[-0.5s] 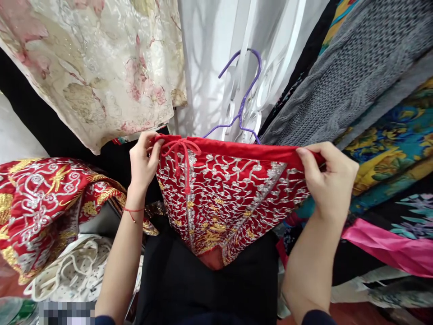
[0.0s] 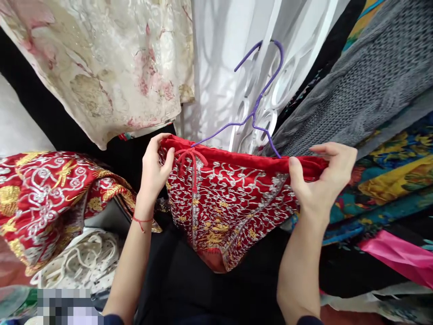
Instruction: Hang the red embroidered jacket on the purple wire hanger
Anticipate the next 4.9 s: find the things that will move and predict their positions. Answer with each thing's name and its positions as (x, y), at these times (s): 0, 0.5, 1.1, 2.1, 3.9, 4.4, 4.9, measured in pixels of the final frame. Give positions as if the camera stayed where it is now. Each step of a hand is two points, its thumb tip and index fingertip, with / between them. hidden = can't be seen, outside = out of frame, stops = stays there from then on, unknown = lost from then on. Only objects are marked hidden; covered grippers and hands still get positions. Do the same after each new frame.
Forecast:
red and gold embroidered jacket: (54, 200) (54, 200) (95, 180) (147, 181) (171, 206) (180, 222) (191, 226)
red embroidered skirt with drawstring: (227, 200) (239, 205) stops
left hand: (174, 149)/(171, 136) (177, 207)/(182, 208) (89, 210)/(100, 202) (140, 129)/(129, 133) (165, 142)/(165, 141) (168, 172)/(169, 169) (188, 206)/(184, 198)
right hand: (291, 161)/(307, 154) (72, 219)/(36, 207) (122, 152)/(124, 158) (154, 142)/(153, 136) (171, 132)/(169, 132) (179, 135)/(175, 135) (179, 133)/(176, 133)

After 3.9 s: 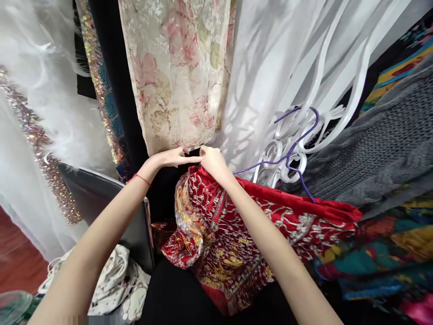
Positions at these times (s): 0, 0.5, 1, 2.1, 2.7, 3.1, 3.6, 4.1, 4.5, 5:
red and gold embroidered jacket: (186, 226) (195, 245) (203, 252) (181, 232) (191, 214) (201, 215) (212, 216) (215, 221) (213, 227) (203, 201)
left hand: (200, 165)/(196, 163) (197, 193)/(197, 190) (204, 229)/(200, 219) (192, 177)/(193, 173) (214, 167)/(206, 166) unknown
right hand: (204, 156)/(200, 156) (211, 160)/(205, 159) (212, 158)/(206, 158) (197, 173)/(197, 173) (242, 141)/(233, 139) (333, 165)/(316, 168) (300, 189)/(287, 193) (297, 201)/(291, 197) (299, 196)/(303, 195) (314, 193)/(312, 200)

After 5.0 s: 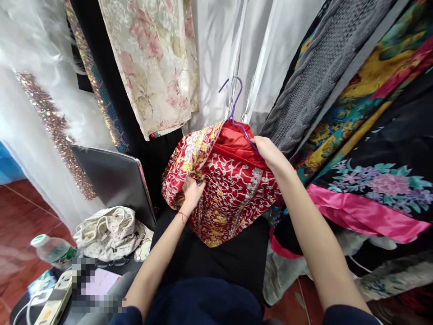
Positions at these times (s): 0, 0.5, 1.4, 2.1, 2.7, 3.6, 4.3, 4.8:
red and gold embroidered jacket: (186, 167) (173, 160) (176, 170) (170, 172) (175, 168) (182, 173) (191, 169) (194, 175)
left hand: (204, 178)/(190, 173) (191, 154)/(169, 156) (170, 119)/(174, 115) (173, 129)/(169, 127) (176, 128)/(177, 126) (226, 145)/(224, 144) (266, 157)/(255, 151) (259, 153)/(255, 145)
right hand: (250, 139)/(249, 144) (246, 140)/(242, 144) (242, 144)/(237, 146) (253, 141)/(256, 146) (259, 141)/(267, 147) (286, 146)/(290, 158) (295, 150)/(300, 165) (285, 155)/(285, 168)

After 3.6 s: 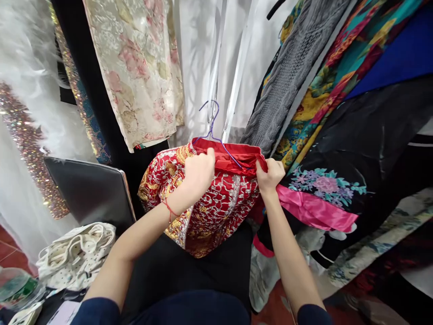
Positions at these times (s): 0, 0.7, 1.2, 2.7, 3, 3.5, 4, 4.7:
red and gold embroidered jacket: (169, 185) (178, 181) (181, 187) (209, 193) (205, 193) (202, 194) (205, 193) (211, 186)
red embroidered skirt with drawstring: (218, 208) (222, 207) (222, 208) hidden (199, 246) stops
left hand: (209, 159)/(208, 158) (244, 169)/(235, 164) (238, 165)/(235, 158) (204, 185)/(205, 192) (193, 194)/(184, 193) (186, 214)/(186, 217) (219, 233)/(215, 238) (204, 212)/(200, 214)
right hand: (258, 160)/(262, 169) (265, 163)/(270, 175) (255, 167)/(257, 178) (251, 192)/(256, 197) (226, 193)/(225, 195) (186, 171)/(196, 166) (204, 157)/(203, 161) (204, 195)/(204, 192)

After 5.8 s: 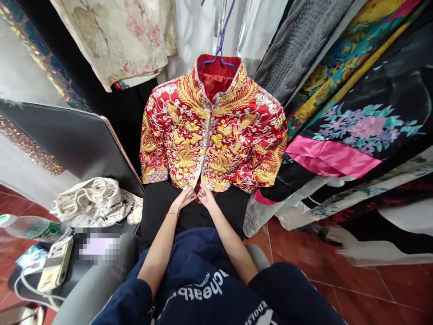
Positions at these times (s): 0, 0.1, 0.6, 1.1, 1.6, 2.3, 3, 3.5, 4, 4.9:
left hand: (194, 184)/(191, 192) (195, 186)/(193, 191) (191, 184)/(194, 184) (199, 184)/(194, 178) (201, 187)/(199, 186) unknown

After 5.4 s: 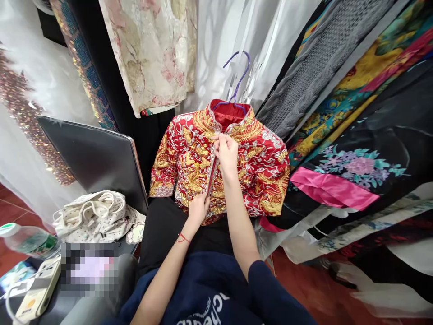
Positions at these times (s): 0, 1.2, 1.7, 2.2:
left hand: (208, 197)/(208, 200) (208, 129)/(211, 122) (193, 112)/(189, 115) (193, 122)/(184, 124)
right hand: (219, 132)/(212, 140) (227, 140)/(223, 151) (268, 127)/(265, 134) (262, 130)/(258, 135)

